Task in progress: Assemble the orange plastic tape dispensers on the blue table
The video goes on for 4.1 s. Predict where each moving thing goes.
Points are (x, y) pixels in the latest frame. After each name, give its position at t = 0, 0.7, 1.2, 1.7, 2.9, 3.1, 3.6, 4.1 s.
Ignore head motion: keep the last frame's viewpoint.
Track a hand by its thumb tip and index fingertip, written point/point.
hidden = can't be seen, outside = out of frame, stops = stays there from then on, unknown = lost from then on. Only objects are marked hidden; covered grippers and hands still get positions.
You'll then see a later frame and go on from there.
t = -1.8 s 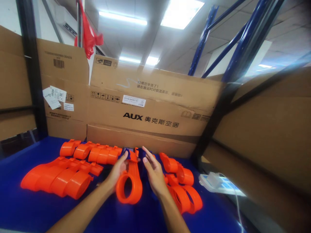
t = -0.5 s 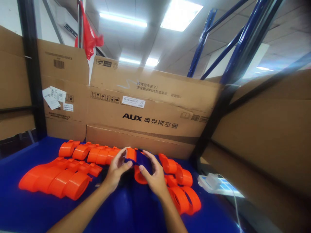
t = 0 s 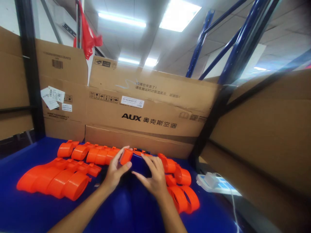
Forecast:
orange tape dispenser: (132, 157) (135, 156) (134, 155) hidden (142, 152) (160, 149) (160, 157) (159, 164)
left hand: (131, 162)/(128, 147) (131, 159)/(126, 149) (130, 159)/(126, 148) (130, 164)/(132, 148) (127, 154)/(127, 148) (128, 156)/(129, 151) (128, 157)/(129, 154) (130, 158)/(131, 157)

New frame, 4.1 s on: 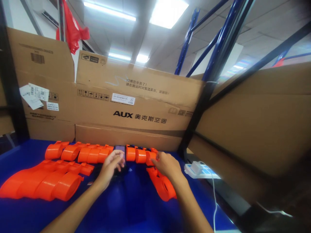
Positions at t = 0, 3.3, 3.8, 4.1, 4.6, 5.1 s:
orange tape dispenser: (160, 184) hidden (97, 159) (96, 159) (101, 161) (112, 167)
small metal blade: hidden hidden hidden hidden (121, 157) (132, 147)
right hand: (153, 160)/(157, 160) (104, 183)/(101, 174) (107, 179)/(104, 175) (107, 179)/(103, 176) (124, 158)/(125, 158) (135, 147)/(138, 146)

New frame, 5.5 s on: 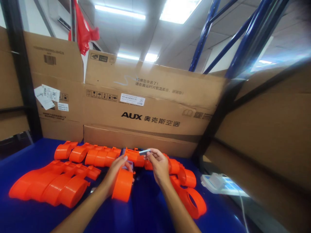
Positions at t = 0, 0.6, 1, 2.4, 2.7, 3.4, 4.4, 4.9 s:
orange tape dispenser: (124, 179) (126, 180) (127, 175) (128, 179) (127, 180) hidden (128, 183) (115, 172)
small metal blade: (144, 152) (146, 154) (144, 157) (145, 156) (145, 156) (143, 158) (136, 152) (122, 144)
left hand: (128, 155)/(130, 168) (130, 158)/(132, 171) (129, 157)/(132, 167) (130, 158)/(133, 172) (130, 158)/(133, 175) unknown
right hand: (148, 152)/(149, 149) (149, 154)/(150, 154) (146, 156)/(144, 159) (148, 155)/(149, 162) (147, 157)/(148, 162) (144, 159)/(146, 166) (144, 161)/(140, 156) (137, 172)/(135, 168)

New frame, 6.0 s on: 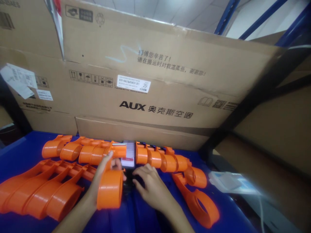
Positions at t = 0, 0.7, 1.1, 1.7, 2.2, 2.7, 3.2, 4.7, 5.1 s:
orange tape dispenser: (111, 183) (115, 187) (137, 200) (135, 201) (131, 206) (124, 203) (125, 204) (128, 203) (127, 202)
black plastic dispenser insert: hidden (134, 170) (143, 162) (136, 166) (134, 170) (129, 163) stops
left hand: (113, 152)/(119, 168) (119, 154)/(123, 171) (137, 171)/(138, 170) (135, 175)/(135, 165) (136, 175)/(136, 168) (131, 167)/(131, 169) (131, 168)/(131, 168) (134, 168)/(134, 167) (134, 168)/(134, 167)
right hand: (136, 180)/(132, 176) (141, 173)/(140, 172) (149, 167)/(149, 162) (146, 172)/(142, 166) (142, 176)/(139, 166) (153, 173)/(149, 174) (144, 177)/(142, 179) (144, 170)/(144, 172) (142, 176)/(144, 177)

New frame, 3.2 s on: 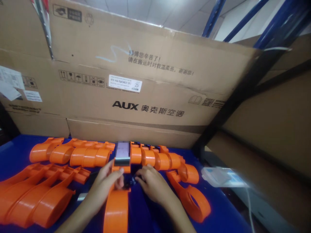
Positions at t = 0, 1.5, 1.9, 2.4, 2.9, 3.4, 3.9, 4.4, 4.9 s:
black plastic dispenser insert: (122, 162) (124, 164) (123, 163) (124, 164) (125, 165) (126, 166) stops
left hand: (124, 167)/(124, 168) (126, 167)/(127, 167) (126, 167)/(127, 167) (126, 168)/(127, 168) (127, 170)/(128, 170) (127, 170)/(129, 172) (128, 170)/(129, 167) (128, 171)/(130, 168) (129, 174)/(131, 171)
right hand: (138, 177)/(136, 178) (137, 169)/(136, 171) (135, 175)/(136, 176) (135, 173)/(137, 176) (135, 175)/(137, 178) (136, 176)/(139, 178) (136, 175)/(138, 177) (135, 176)/(137, 178) (133, 179)/(138, 181)

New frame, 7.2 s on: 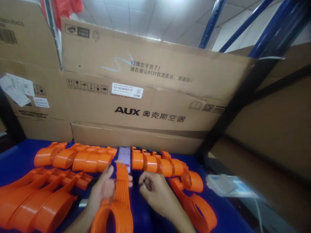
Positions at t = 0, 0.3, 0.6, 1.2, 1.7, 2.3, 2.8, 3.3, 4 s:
orange tape dispenser: hidden (123, 207) (123, 205) (124, 202) (129, 199) (135, 192) (134, 187) (134, 180) (134, 166)
right hand: (145, 186)/(141, 185) (144, 170)/(144, 173) (139, 176)/(135, 166) (136, 180)/(133, 161) (141, 175)/(140, 161) (138, 182)/(137, 166) (137, 181)/(136, 165) (138, 176)/(141, 159) (132, 185)/(138, 166)

